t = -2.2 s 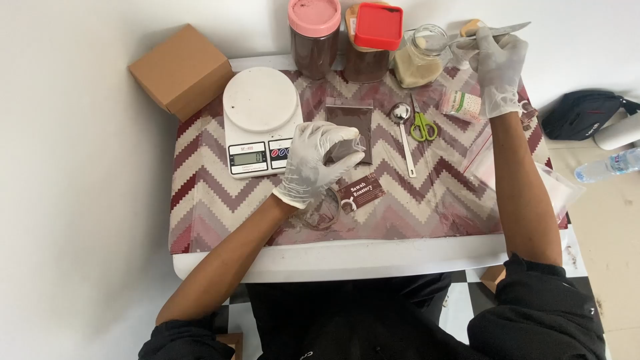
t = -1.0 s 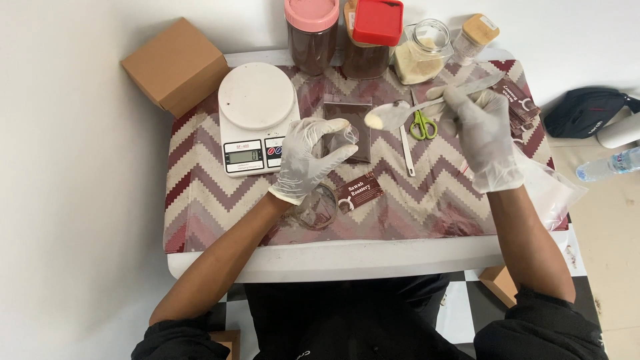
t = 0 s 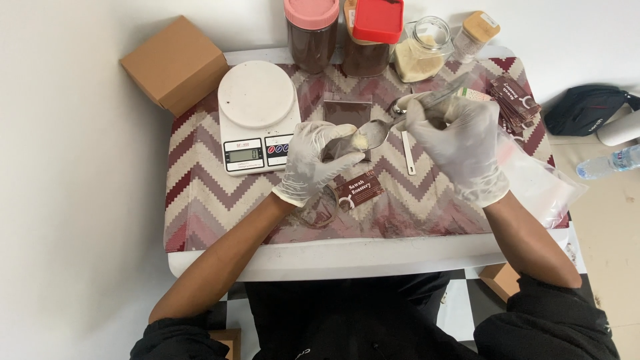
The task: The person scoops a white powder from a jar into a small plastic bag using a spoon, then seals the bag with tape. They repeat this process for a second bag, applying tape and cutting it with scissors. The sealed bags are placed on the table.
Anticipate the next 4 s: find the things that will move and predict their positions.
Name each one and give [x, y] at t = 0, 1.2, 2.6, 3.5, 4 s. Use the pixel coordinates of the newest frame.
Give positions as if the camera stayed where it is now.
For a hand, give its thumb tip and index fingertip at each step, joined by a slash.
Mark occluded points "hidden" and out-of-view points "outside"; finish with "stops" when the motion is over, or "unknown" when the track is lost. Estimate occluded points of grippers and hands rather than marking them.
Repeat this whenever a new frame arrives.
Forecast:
long metal spoon: [406, 117] [434, 37] [465, 52] [415, 109] [408, 114]
right hand: [412, 105]/[405, 106] [445, 15]/[435, 31] [488, 37]/[462, 47] [423, 91]/[410, 99] [408, 103]/[407, 101]

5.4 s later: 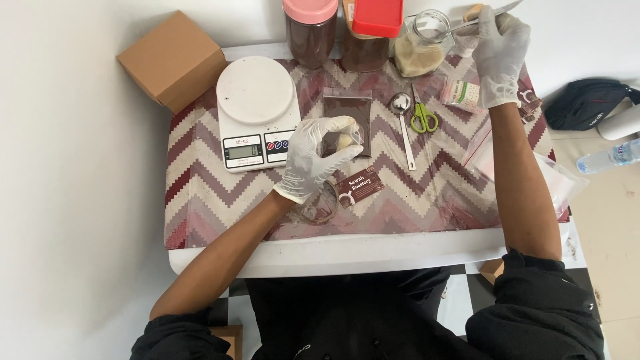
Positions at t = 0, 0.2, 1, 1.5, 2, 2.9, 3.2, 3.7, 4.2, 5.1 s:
long metal spoon: [465, 24] [468, 24] [464, 45] [421, 95] [401, 106] [471, 17] [456, 17] [443, 27] [464, 20] [427, 70]
right hand: [480, 5]/[461, 18] [492, 12]/[465, 24] [487, 30]/[468, 38] [438, 67]/[418, 82] [418, 79]/[410, 86] outside/[502, 21] outside/[467, 4] outside/[446, 16] outside/[479, 7] [458, 45]/[458, 81]

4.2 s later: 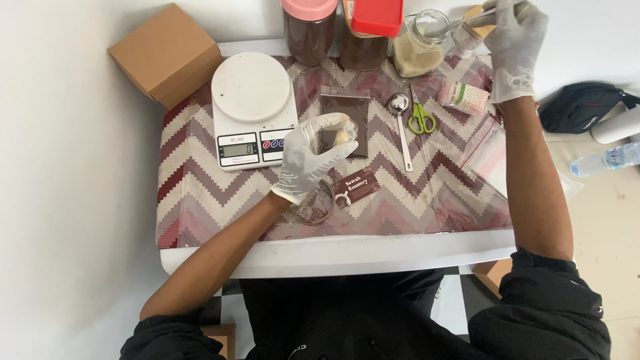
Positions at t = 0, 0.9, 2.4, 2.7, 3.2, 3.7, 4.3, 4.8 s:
long metal spoon: [465, 21] [428, 71] [488, 17] [466, 20] [459, 27] [470, 25] [495, 25] [439, 88]
right hand: outside/[480, 8] [460, 46]/[459, 83] outside/[502, 8] outside/[473, 11] [476, 6]/[460, 17] [497, 0]/[479, 13] [536, 8]/[508, 16] [484, 68]/[454, 77]

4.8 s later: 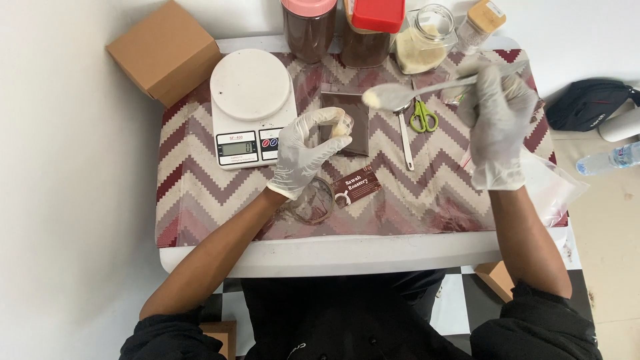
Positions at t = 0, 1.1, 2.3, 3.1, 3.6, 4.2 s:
long metal spoon: [440, 87] [400, 107] [473, 51] [435, 116] [435, 115] [446, 93]
left hand: [349, 138]/[343, 113] [356, 149]/[349, 120] [318, 118]/[341, 104] [321, 114]/[339, 103] [340, 125]/[353, 112] [340, 125]/[346, 100]
right hand: [487, 66]/[456, 75] [411, 99]/[405, 90] [521, 9]/[489, 27] [437, 82]/[437, 101] [435, 82]/[435, 103] [473, 52]/[453, 80]

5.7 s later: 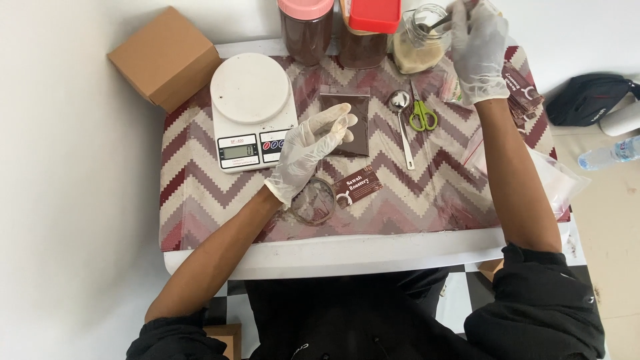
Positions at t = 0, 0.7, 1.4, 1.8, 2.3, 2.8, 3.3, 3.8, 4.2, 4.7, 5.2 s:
long metal spoon: [445, 20] [467, 21] [492, 24] [470, 50] [426, 92] [417, 99] [399, 108] [360, 112] [349, 113] [431, 89] [410, 145]
small clear zip bag for white powder: [339, 127] [339, 126] [338, 132] [336, 129] [335, 128] [335, 131] [340, 137] [344, 139] [344, 138] [333, 123] [331, 122]
left hand: [342, 129]/[348, 108] [343, 131]/[346, 105] [344, 143]/[339, 105] [345, 140]/[334, 102] [345, 139]/[331, 101] [347, 142]/[335, 107] [353, 150]/[341, 111] [354, 150]/[344, 113] [352, 148]/[345, 112] [317, 118]/[343, 103] [315, 115]/[341, 103]
right hand: [455, 1]/[448, 11] [495, 0]/[474, 13] [538, 5]/[511, 15] [516, 29]/[485, 37] [467, 66]/[437, 75] [452, 72]/[429, 82] [423, 87]/[417, 82] [392, 95]/[391, 78] [388, 108]/[385, 94] [473, 39]/[448, 62] [394, 109]/[403, 136]

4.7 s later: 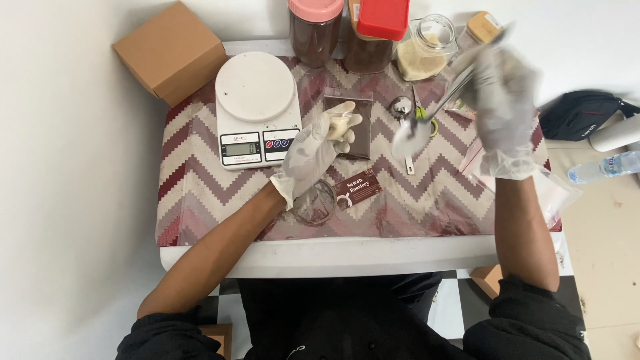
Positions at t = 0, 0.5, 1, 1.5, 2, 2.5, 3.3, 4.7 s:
long metal spoon: [450, 92] [416, 149] [404, 141] stops
small clear zip bag for white powder: [338, 124] [337, 124] [350, 140] [366, 156] [372, 150] [369, 153] [371, 159] [364, 154]
left hand: [324, 118]/[349, 105] [321, 116]/[347, 105] [340, 130]/[359, 127] [357, 143]/[376, 136] [363, 149]/[369, 135] [360, 146]/[359, 137] [368, 155]/[368, 149] [381, 159]/[378, 141]
right hand: [481, 48]/[456, 69] [398, 113]/[405, 140] [391, 125]/[399, 115] [354, 173]/[357, 153] [363, 155]/[360, 149] [370, 147]/[369, 142] [369, 152]/[371, 146] [353, 170]/[357, 152]

